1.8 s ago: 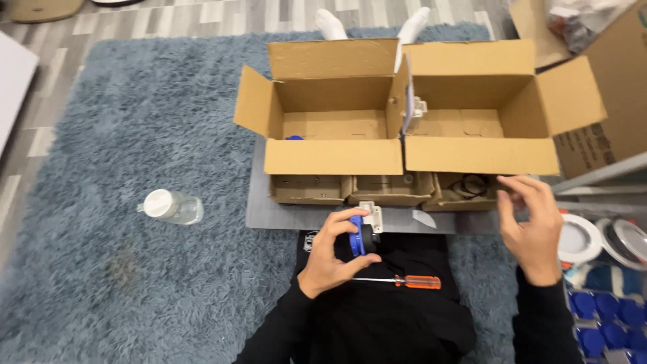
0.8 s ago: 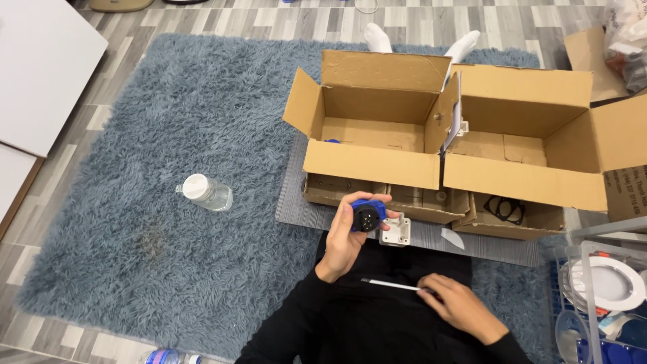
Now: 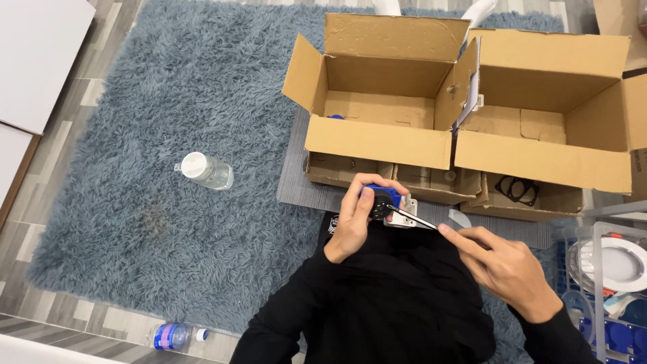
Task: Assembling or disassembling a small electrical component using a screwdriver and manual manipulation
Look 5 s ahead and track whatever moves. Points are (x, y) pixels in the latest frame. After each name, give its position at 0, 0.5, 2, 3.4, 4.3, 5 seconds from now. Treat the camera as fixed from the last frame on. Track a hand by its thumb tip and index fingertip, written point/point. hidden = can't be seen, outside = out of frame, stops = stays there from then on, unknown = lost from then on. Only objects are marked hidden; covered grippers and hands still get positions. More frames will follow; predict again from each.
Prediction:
orange-handled screwdriver: (435, 227) (436, 224) (428, 222) (426, 230) (426, 241) (429, 239)
left hand: (370, 190)/(384, 185) (382, 189)/(389, 196) (378, 180)/(389, 182) (388, 180)/(397, 184) (394, 194)/(405, 197) (394, 194)/(404, 194)
right hand: (466, 248)/(444, 223) (470, 236)/(443, 220) (457, 239)/(432, 218) (444, 250)/(427, 225) (443, 259)/(427, 237) (444, 255)/(429, 233)

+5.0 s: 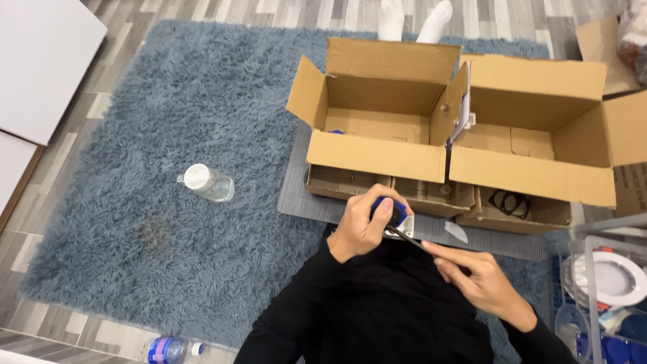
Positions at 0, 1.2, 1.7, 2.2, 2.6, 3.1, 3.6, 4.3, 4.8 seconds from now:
blue and black socket with hinged lid: (391, 211) (375, 201) (378, 207) (405, 242) (413, 244) (414, 249) (417, 249) (414, 245) (417, 243)
orange-handled screwdriver: (425, 249) (425, 245) (380, 282) (398, 283) stops
left hand: (391, 203)/(401, 203) (370, 188)/(385, 185) (388, 231)/(384, 190) (401, 246)/(408, 224) (403, 236)/(421, 220) (396, 228)/(416, 222) (400, 226)/(426, 232) (400, 223)/(425, 229) (418, 255)/(415, 226)
right hand: (439, 266)/(425, 244) (435, 253)/(422, 234) (388, 287)/(386, 281) (417, 268)/(425, 238) (407, 259)/(422, 223) (404, 267)/(421, 232) (457, 239)/(439, 234) (427, 274)/(441, 225) (407, 254)/(433, 231)

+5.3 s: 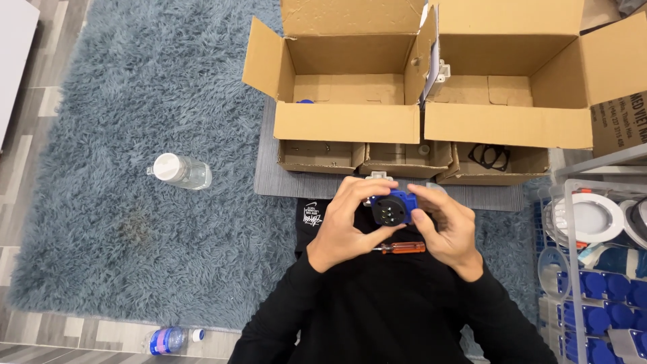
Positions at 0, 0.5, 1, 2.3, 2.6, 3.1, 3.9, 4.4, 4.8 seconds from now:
blue and black socket with hinged lid: (393, 208) (397, 201) (396, 204) (393, 208) (389, 206) (395, 213) (394, 213) (391, 219) (393, 228)
left hand: (404, 219)/(394, 188) (396, 215)/(388, 181) (394, 225)/(385, 177) (392, 227)/(392, 200) (391, 223)/(381, 179) (390, 228)/(395, 206) (396, 233)/(397, 192) (373, 204)/(399, 189) (374, 201)/(401, 204)
right hand: (417, 207)/(412, 184) (411, 214)/(415, 187) (417, 208)/(417, 185) (418, 213)/(415, 189) (407, 217)/(411, 201) (398, 232)/(409, 187) (396, 233)/(404, 211) (389, 232)/(396, 210) (418, 238)/(411, 210)

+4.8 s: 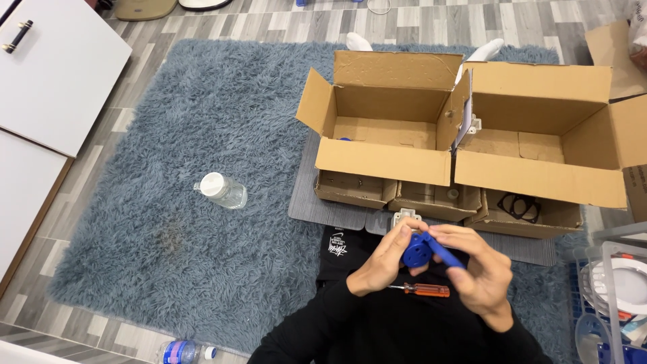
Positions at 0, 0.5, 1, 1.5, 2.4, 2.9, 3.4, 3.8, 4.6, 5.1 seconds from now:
blue and black socket with hinged lid: (423, 252) (428, 251) (423, 236) (417, 167) (357, 121) stops
white plastic socket housing: (406, 216) (406, 216) (406, 216) (406, 216) (410, 211) (423, 223) (417, 213) (409, 209) (416, 208) (417, 217)
small translucent plastic piece: hidden hidden hidden hidden (461, 220) (461, 220) (461, 220) (457, 232) (435, 223) hidden
left hand: (406, 227)/(431, 233) (411, 239)/(426, 224) (421, 256)/(432, 224) (419, 185)/(427, 151) (391, 204)/(388, 183) (402, 247)/(410, 219) (415, 253)/(399, 208) (418, 247)/(392, 210) (420, 247)/(405, 218) (423, 260)/(407, 217)
right hand: (445, 267)/(440, 239) (422, 272)/(438, 228) (434, 260)/(444, 214) (446, 238)/(446, 204) (414, 237)/(415, 231) (428, 255)/(434, 247) (450, 242)/(456, 230) (459, 249)/(456, 241) (437, 236)/(436, 233) (440, 246)/(432, 245)

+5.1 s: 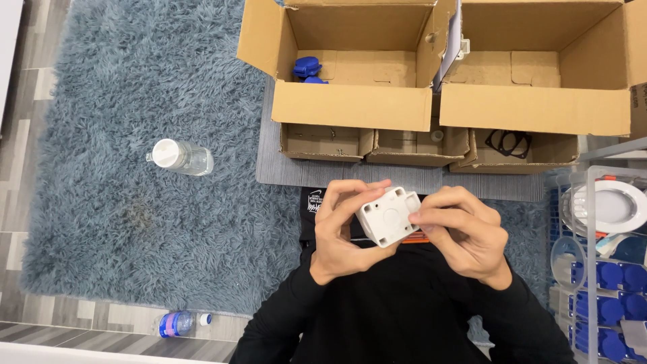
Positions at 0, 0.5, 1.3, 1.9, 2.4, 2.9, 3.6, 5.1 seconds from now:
white plastic socket housing: (389, 216) (389, 219) (385, 218) (384, 224) (390, 228) (386, 231) (392, 232) (393, 225)
left hand: (405, 234)/(383, 188) (405, 241)/(384, 190) (401, 239)/(382, 189) (400, 249)/(381, 194) (408, 243)/(390, 198) (405, 241)/(391, 198) (408, 244)/(397, 201) (406, 242)/(390, 199)
right hand: (423, 217)/(414, 219) (426, 224)/(417, 228) (419, 223)/(409, 226) (418, 225)/(407, 228) (412, 217)/(406, 211) (397, 212)/(387, 213) (402, 212)/(390, 210) (435, 191)/(430, 188)

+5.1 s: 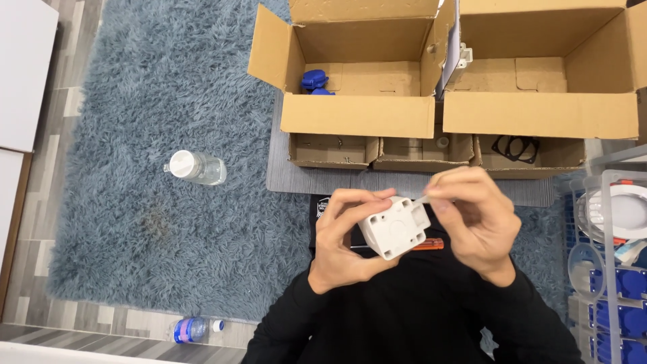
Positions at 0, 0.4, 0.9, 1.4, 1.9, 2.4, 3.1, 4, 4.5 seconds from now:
white plastic socket housing: (394, 227) (392, 228) (387, 228) (386, 228) (368, 224) (362, 212) (364, 217) stops
small translucent plastic piece: (421, 199) (405, 201) (414, 201) (421, 200) (428, 200) (418, 199) (406, 197) hidden hidden
left hand: (408, 245)/(391, 202) (411, 246)/(389, 203) (400, 252)/(386, 207) (398, 252)/(387, 209) (358, 227)/(356, 196) (355, 233)/(358, 175) (368, 251)/(352, 200) (374, 243)/(353, 215) (374, 240)/(355, 215)
right hand: (435, 195)/(429, 192) (413, 203)/(407, 198) (406, 210)/(404, 199) (405, 213)/(401, 202) (436, 203)/(438, 193) (406, 210)/(400, 199) (416, 198)/(413, 191) (370, 213)/(365, 211) (369, 212)/(363, 213)

